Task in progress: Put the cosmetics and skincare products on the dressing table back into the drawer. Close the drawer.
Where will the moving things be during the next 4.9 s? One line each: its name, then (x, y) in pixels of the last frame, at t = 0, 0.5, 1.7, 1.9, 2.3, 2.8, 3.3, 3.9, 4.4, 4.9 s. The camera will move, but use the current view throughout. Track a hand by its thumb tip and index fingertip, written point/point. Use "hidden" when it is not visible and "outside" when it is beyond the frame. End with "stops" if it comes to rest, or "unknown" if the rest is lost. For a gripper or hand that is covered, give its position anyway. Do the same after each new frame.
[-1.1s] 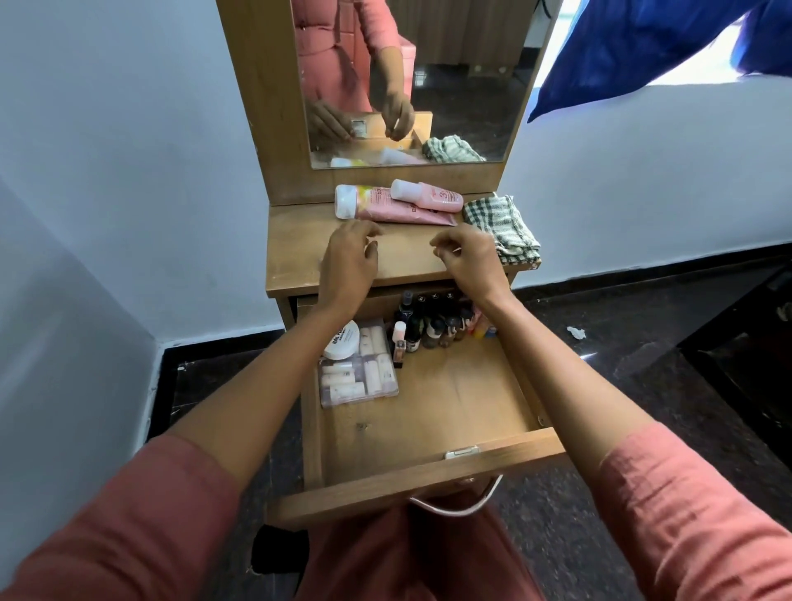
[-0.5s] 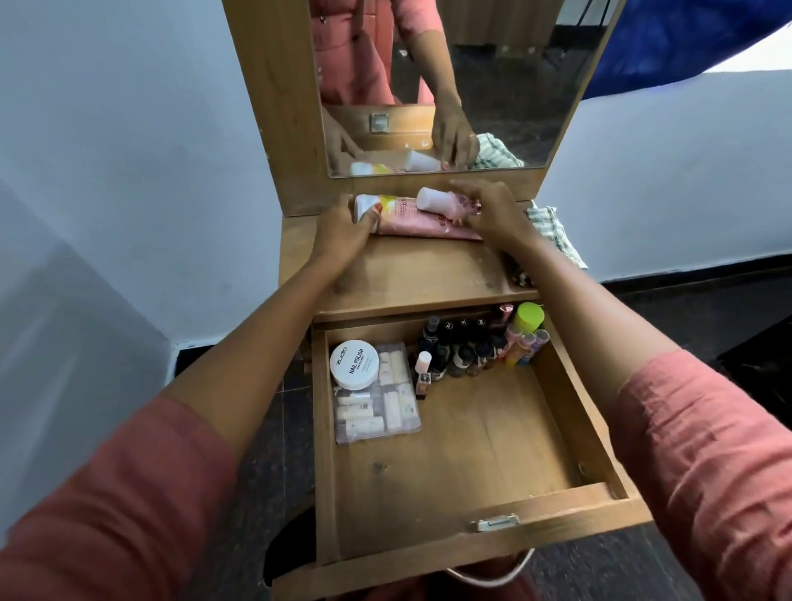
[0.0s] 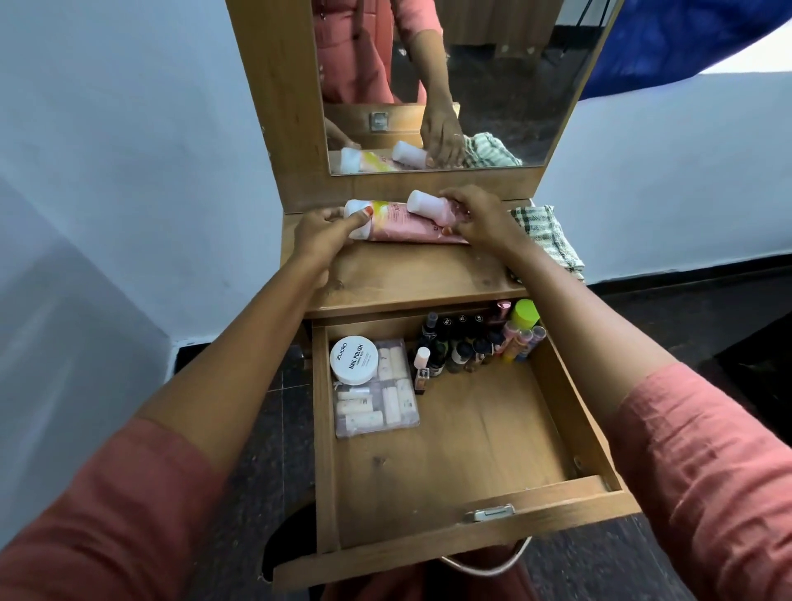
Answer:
large pink Vaseline lotion tube: (403, 223) (413, 292) (504, 516) (508, 521) (529, 550) (537, 590) stops
small pink bottle with white cap: (438, 209) (453, 270) (526, 450) (526, 453) (517, 431) (519, 449) (527, 460) (565, 587) stops
left hand: (371, 208)/(360, 215) (365, 264)/(355, 258) (453, 461)/(435, 444) (454, 467)/(433, 443) (455, 471)/(445, 437) (475, 409)/(468, 392) (476, 416)/(468, 403) (486, 404)/(488, 392) outside/(505, 590) outside
right hand: (457, 222)/(444, 194) (456, 282)/(450, 243) (528, 432)/(503, 389) (527, 432)/(501, 389) (511, 411)/(489, 374) (517, 410)/(488, 378) (529, 398)/(507, 372) (547, 395)/(526, 375) (534, 557)/(527, 552) (502, 578)/(502, 570)

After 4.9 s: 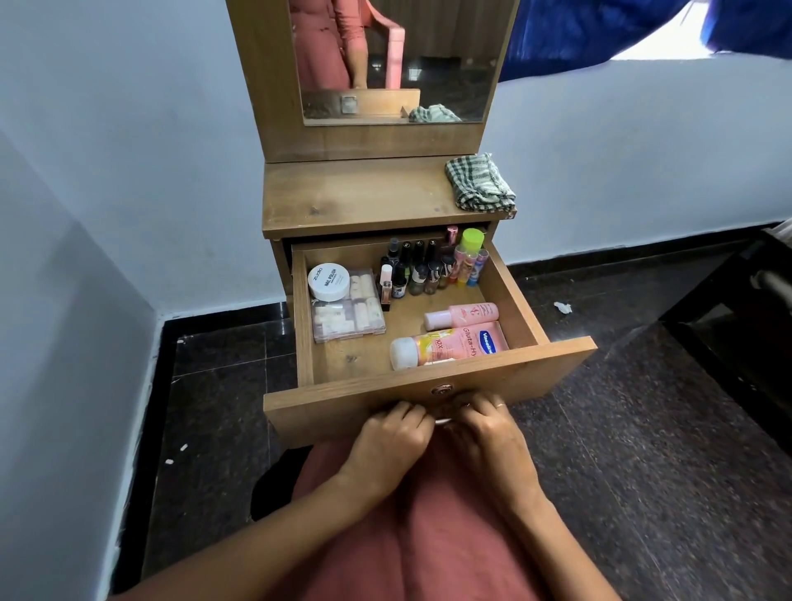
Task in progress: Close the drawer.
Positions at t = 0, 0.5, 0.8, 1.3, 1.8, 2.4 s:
wooden drawer with metal handle: (418, 337) (413, 321) (408, 299) (402, 276) (394, 260) (392, 255)
left hand: (417, 433)/(413, 448) (411, 412)/(407, 425) (397, 395)/(403, 384) (387, 308)/(397, 305) (376, 274)/(384, 273) (378, 272)/(385, 263)
right hand: (452, 429)/(451, 420) (443, 397)/(440, 392) (441, 363)/(431, 357) (426, 312)/(418, 310) (409, 279)/(404, 277) (411, 282)/(399, 263)

